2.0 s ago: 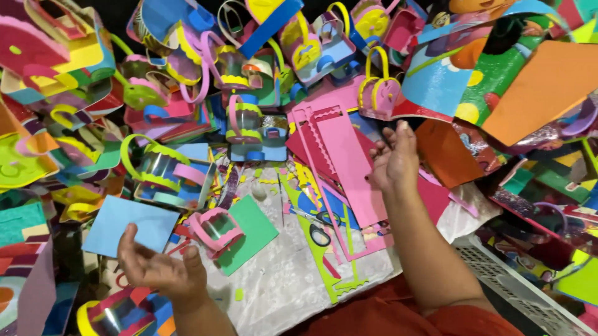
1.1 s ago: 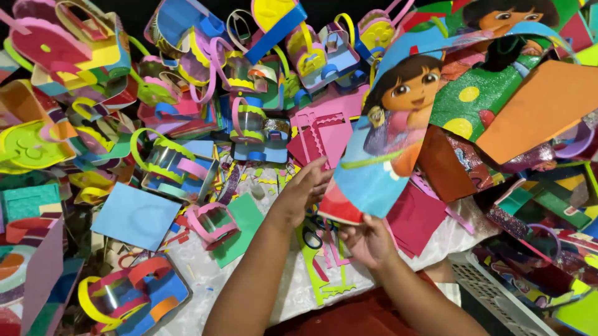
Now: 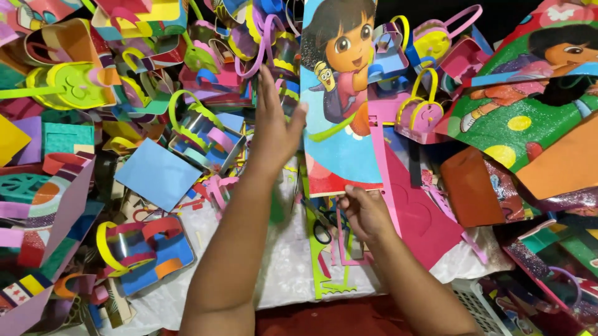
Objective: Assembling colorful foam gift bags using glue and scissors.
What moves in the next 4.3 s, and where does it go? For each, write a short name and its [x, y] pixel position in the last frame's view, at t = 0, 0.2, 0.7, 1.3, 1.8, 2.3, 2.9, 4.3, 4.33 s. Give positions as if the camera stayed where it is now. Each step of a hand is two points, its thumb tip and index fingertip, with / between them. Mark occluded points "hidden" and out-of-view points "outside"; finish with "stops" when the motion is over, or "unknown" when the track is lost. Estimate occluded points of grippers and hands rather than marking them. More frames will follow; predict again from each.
Dora-printed foam sheet with blue background: [341, 70] [340, 77] [319, 76] [322, 77] [316, 75] [309, 75] stops
black-handled scissors: [321, 222] [321, 222] [321, 222] [330, 223] [371, 217] [365, 210] stops
left hand: [304, 101]/[261, 66] [316, 179]/[292, 159] [315, 162]/[297, 140] [314, 170]/[306, 153] [305, 172]/[299, 160] [303, 175]/[297, 162] [304, 176]/[296, 161] [306, 194]/[305, 185] [306, 193]/[305, 185]
right hand: [346, 187]/[353, 198] [346, 187]/[350, 179] [339, 205]/[341, 192] [324, 232]/[339, 226] [372, 231]/[362, 203] [363, 221]/[356, 195] [352, 225]/[352, 200] [354, 221]/[356, 196] [353, 221]/[355, 195]

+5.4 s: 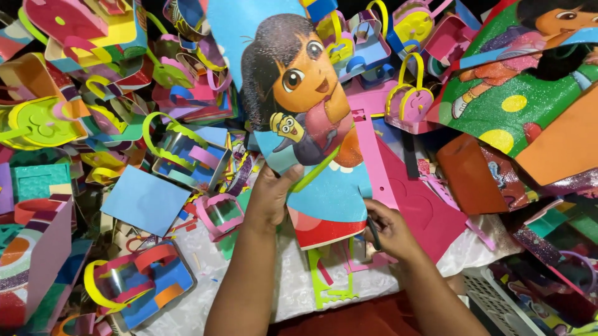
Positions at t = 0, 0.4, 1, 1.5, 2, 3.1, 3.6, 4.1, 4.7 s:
Dora-printed foam sheet with blue background: [294, 93] [283, 101] [282, 108] [279, 106] [281, 113] [289, 122] [260, 108] [196, 97] [198, 120]
black-handled scissors: [370, 222] [361, 228] [368, 229] [367, 230] [365, 219] [373, 213] [359, 194] [330, 172] [318, 177]
left hand: [303, 166]/[296, 146] [291, 174]/[288, 152] [297, 181]/[299, 165] [294, 181]/[296, 166] [298, 186]/[299, 170] [303, 167]/[291, 140] [284, 164]/[277, 140] [245, 168]/[231, 146] [213, 163]/[192, 137]
right hand: [353, 228]/[349, 199] [349, 243]/[345, 219] [352, 246]/[350, 220] [347, 229]/[342, 211] [343, 224]/[340, 207] [356, 219]/[350, 203] [339, 208]/[335, 191] [325, 175]/[301, 175] [308, 182]/[294, 180]

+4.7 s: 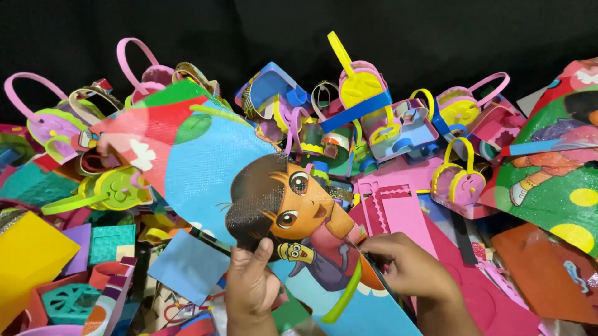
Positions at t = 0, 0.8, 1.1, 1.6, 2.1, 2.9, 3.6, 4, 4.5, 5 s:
Dora-printed foam sheet with blue background: [257, 196] [257, 191] [250, 200] [263, 215] [267, 213] [292, 224] [301, 241] [311, 249] [321, 252] [331, 255]
black-handled scissors: [374, 263] [376, 261] [374, 267] [372, 268] [371, 263] [373, 259] [374, 264] [379, 262] [380, 255] [381, 250]
left hand: [268, 239]/[249, 210] [274, 245]/[257, 220] [275, 253]/[260, 226] [266, 243]/[268, 223] [272, 245]/[265, 218] [296, 251]/[300, 231] [267, 246]/[259, 215] [283, 242]/[277, 217] [296, 243]/[292, 220] [308, 245]/[303, 223]
right hand: [363, 267]/[348, 264] [356, 278]/[350, 263] [355, 280]/[352, 272] [359, 275]/[354, 273] [354, 280]/[349, 268] [392, 264]/[360, 267] [393, 269]/[369, 270] [400, 265]/[369, 267] [383, 260]/[363, 256] [376, 253]/[371, 249]

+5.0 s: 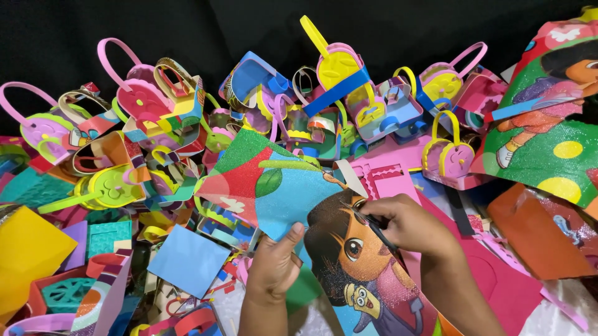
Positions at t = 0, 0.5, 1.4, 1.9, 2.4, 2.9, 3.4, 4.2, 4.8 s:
Dora-printed foam sheet with blue background: [322, 233] [332, 238] [341, 250] [340, 248] [344, 250] [349, 254] [352, 254] [356, 261] [356, 265]
left hand: [298, 224]/[294, 205] [311, 228]/[317, 227] [284, 218]/[280, 201] [294, 220]/[288, 203] [303, 223]/[299, 202] [314, 228]/[311, 207] [325, 231]/[323, 213] [334, 239]/[334, 229] [339, 244]/[339, 235]
right hand: [366, 226]/[360, 222] [362, 227]/[358, 220] [375, 227]/[361, 231] [357, 232]/[360, 227] [364, 226]/[358, 224] [356, 230]/[355, 225] [359, 226]/[350, 216] [355, 225]/[349, 214] [350, 225]/[349, 215]

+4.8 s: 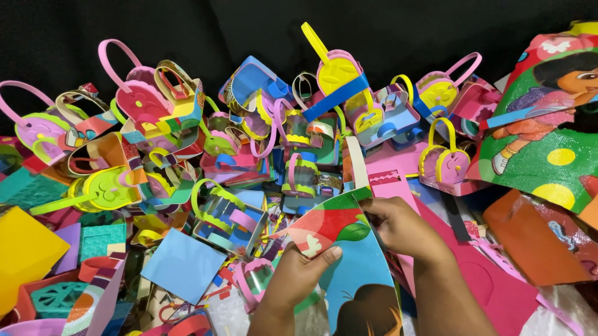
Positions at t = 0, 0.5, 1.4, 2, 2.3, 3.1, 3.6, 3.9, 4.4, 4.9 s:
Dora-printed foam sheet with blue background: [355, 271] [355, 271] [282, 250] [495, 77] [431, 129] stops
black-handled scissors: [373, 221] [372, 220] [353, 248] [520, 101] [514, 113] [344, 291] stops
narrow printed foam strip: hidden hidden [430, 179] [430, 179] [430, 179] [430, 179] [353, 196] [328, 222] [373, 200] [324, 230]
left hand: [338, 249]/[337, 240] [339, 250]/[336, 250] [223, 227]/[208, 222] [224, 259]/[184, 225] [253, 251]/[232, 218] [273, 243]/[264, 218] [273, 250]/[260, 222] [341, 258]/[340, 219] [298, 255]/[298, 225] [291, 257]/[297, 237]
right hand: [349, 230]/[348, 220] [348, 230]/[343, 212] [339, 272]/[328, 237] [517, 82]/[539, 89] [494, 105]/[531, 92] [367, 274]/[352, 259] [342, 208]/[339, 200] [356, 198]/[360, 187] [468, 138]/[472, 134] [351, 222]/[347, 198]

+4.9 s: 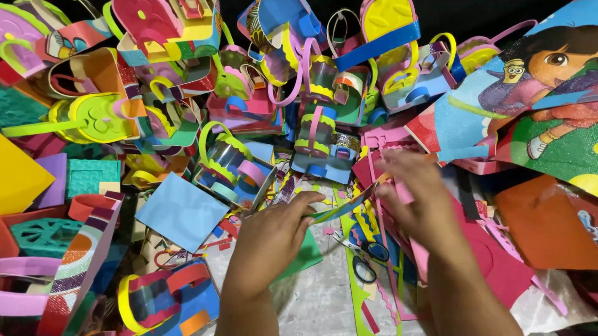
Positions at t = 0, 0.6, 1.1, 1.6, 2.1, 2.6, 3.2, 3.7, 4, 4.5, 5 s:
narrow printed foam strip: [364, 196] [377, 213] [372, 222] [386, 245] [394, 232] [393, 244] [404, 234] stops
pink foam bag on green base: [304, 252] [274, 254] [276, 261] [279, 246] [253, 188] [252, 194] [267, 193] [297, 196] [309, 191] [315, 192] [314, 192]
small white glue bottle: hidden hidden hidden hidden hidden hidden hidden [380, 183] [371, 188] [385, 185] [402, 172]
left hand: [308, 219]/[318, 198] [263, 227]/[255, 197] [219, 232]/[207, 192] [277, 277]/[237, 237] [260, 215]/[211, 194] [258, 224]/[212, 198] [282, 217]/[234, 193] [304, 225]/[272, 201] [318, 224]/[283, 200] [316, 216]/[309, 211] [319, 212]/[312, 206]
right hand: [378, 189]/[376, 163] [294, 268]/[284, 233] [282, 255]/[275, 206] [294, 232]/[300, 208] [323, 270]/[325, 252] [390, 261]/[383, 227] [311, 213]/[314, 197] [371, 196]/[361, 187] [366, 208]/[354, 199] [388, 193]/[368, 187] [402, 181]/[391, 169]

